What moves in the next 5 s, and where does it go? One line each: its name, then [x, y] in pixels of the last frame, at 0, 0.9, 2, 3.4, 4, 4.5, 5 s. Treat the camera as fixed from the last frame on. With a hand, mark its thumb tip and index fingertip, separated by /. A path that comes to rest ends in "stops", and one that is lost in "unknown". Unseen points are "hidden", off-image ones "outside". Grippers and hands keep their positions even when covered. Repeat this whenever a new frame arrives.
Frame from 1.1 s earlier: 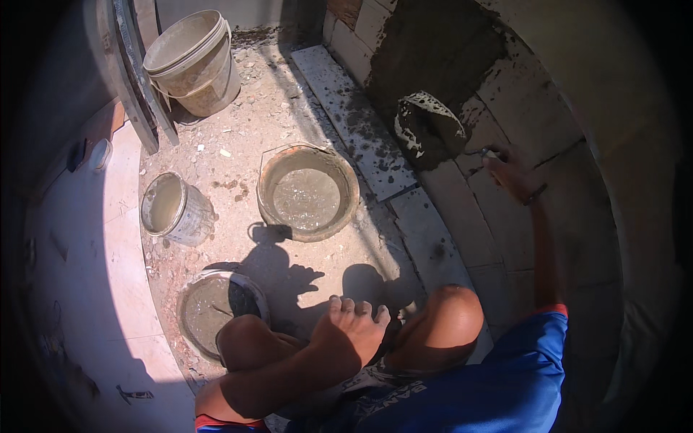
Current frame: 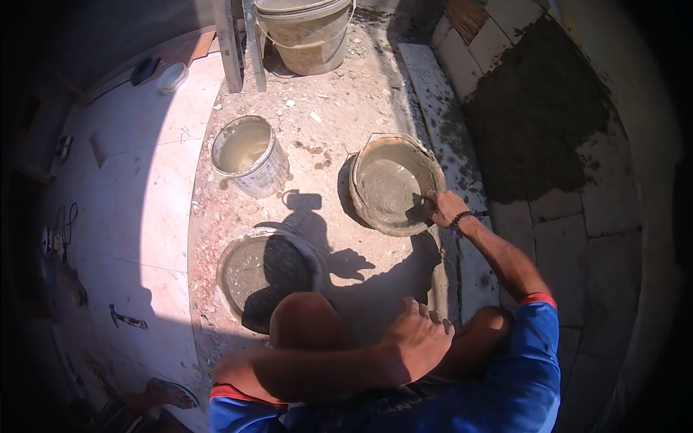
wooden-handled mortar trowel: [398, 199] [503, 164] [403, 191] [587, 138] [448, 199] [394, 192] [445, 162]
left hand: [431, 339]/[432, 326] [432, 344]/[441, 320] [432, 330]/[435, 318] [435, 333]/[441, 310] [433, 331]/[443, 312] [429, 325]/[428, 314] [436, 328]/[442, 307]
right hand: [429, 209]/[429, 200] [557, 230]/[563, 190] [433, 191]/[434, 191] [607, 195]/[601, 183] [486, 217]/[486, 207] [424, 202]/[424, 194] [481, 202]/[485, 184]

